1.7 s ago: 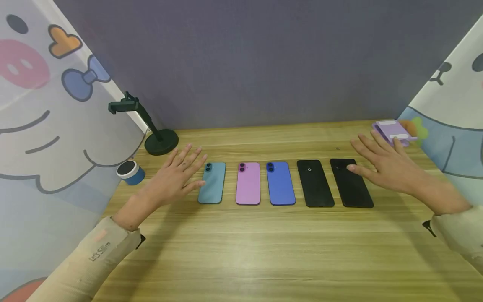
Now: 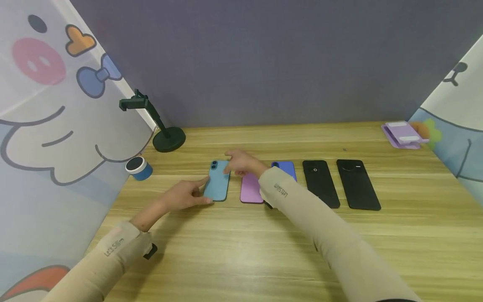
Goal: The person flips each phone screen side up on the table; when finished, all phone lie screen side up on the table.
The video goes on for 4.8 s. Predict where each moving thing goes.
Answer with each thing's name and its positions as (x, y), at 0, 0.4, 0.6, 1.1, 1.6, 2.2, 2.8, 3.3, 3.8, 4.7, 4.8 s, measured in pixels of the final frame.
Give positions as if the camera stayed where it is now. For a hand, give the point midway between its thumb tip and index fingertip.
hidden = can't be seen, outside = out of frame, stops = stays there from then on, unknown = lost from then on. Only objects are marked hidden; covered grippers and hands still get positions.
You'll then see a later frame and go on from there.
left hand: (208, 191) (209, 192) (210, 192) (210, 191) (211, 191) (211, 191) (211, 191) (211, 191) (213, 192) (227, 193) (227, 193)

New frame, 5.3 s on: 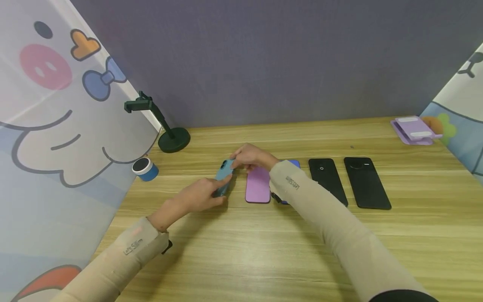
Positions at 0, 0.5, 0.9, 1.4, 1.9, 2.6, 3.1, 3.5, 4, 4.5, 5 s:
teal smartphone: (224, 177) (220, 177) (219, 172) (219, 173) (220, 172) (220, 166) (221, 167) (221, 168) (220, 173) (220, 178) (220, 181)
left hand: (226, 189) (218, 185) (214, 180) (208, 175) (206, 173) (205, 171) (207, 171) (207, 172) (208, 178) (209, 184) (210, 187)
right hand: (228, 164) (224, 157) (228, 155) (231, 157) (233, 156) (229, 152) (226, 153) (226, 153) (225, 160) (225, 166) (227, 169)

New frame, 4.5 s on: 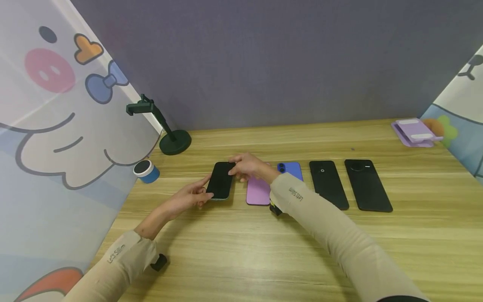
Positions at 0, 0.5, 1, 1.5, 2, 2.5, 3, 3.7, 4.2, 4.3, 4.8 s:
left hand: (209, 185) (211, 189) (213, 189) (213, 189) (216, 192) (216, 194) (216, 194) (216, 193) (216, 193) (216, 193) (227, 180)
right hand: (226, 168) (228, 171) (228, 171) (227, 172) (228, 172) (228, 172) (229, 172) (228, 171) (228, 171) (229, 170) (256, 162)

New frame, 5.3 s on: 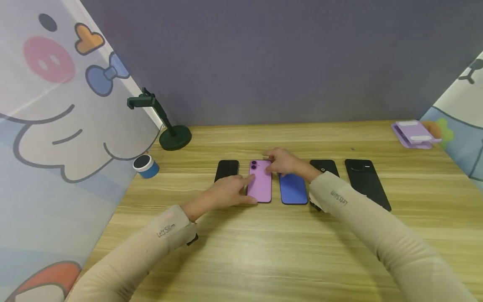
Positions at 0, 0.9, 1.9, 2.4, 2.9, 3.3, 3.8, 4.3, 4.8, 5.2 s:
pink smartphone: (260, 181) (260, 181) (260, 179) (259, 179) (260, 178) (261, 177) (261, 176) (261, 172) (252, 166) (250, 167)
left hand: (254, 191) (255, 193) (254, 192) (254, 191) (257, 190) (273, 192) (272, 191) (267, 185) (250, 171) (242, 167)
right hand: (264, 163) (263, 167) (262, 163) (262, 163) (263, 163) (263, 163) (264, 164) (264, 159) (261, 147) (266, 154)

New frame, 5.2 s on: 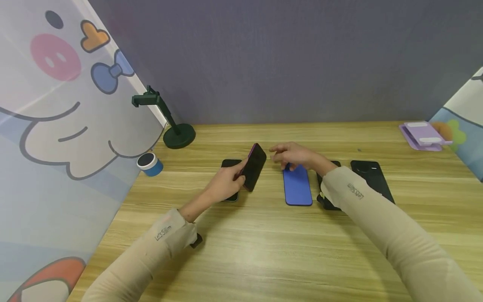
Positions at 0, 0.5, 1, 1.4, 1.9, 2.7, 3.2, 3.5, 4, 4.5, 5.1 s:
pink smartphone: (254, 167) (256, 162) (261, 163) (262, 172) (261, 175) (263, 178) (266, 180) (265, 180) (263, 175) stops
left hand: (246, 167) (245, 163) (251, 168) (253, 178) (254, 181) (257, 183) (260, 189) stops
right hand: (270, 153) (269, 153) (268, 150) (268, 160) (266, 163) stops

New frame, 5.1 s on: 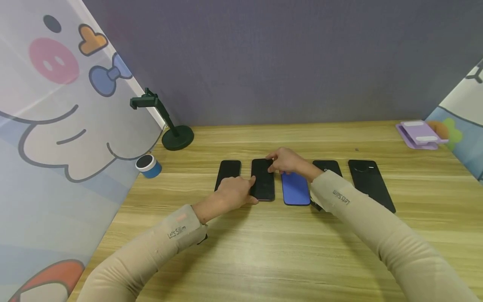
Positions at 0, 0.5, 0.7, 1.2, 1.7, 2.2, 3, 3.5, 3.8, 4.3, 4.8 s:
left hand: (257, 193) (257, 193) (261, 191) (288, 191) (294, 196) (294, 195) (294, 195) (294, 195) (294, 195) (311, 195) (312, 194)
right hand: (266, 166) (266, 166) (270, 162) (296, 162) (297, 165) (295, 163) (299, 163) stops

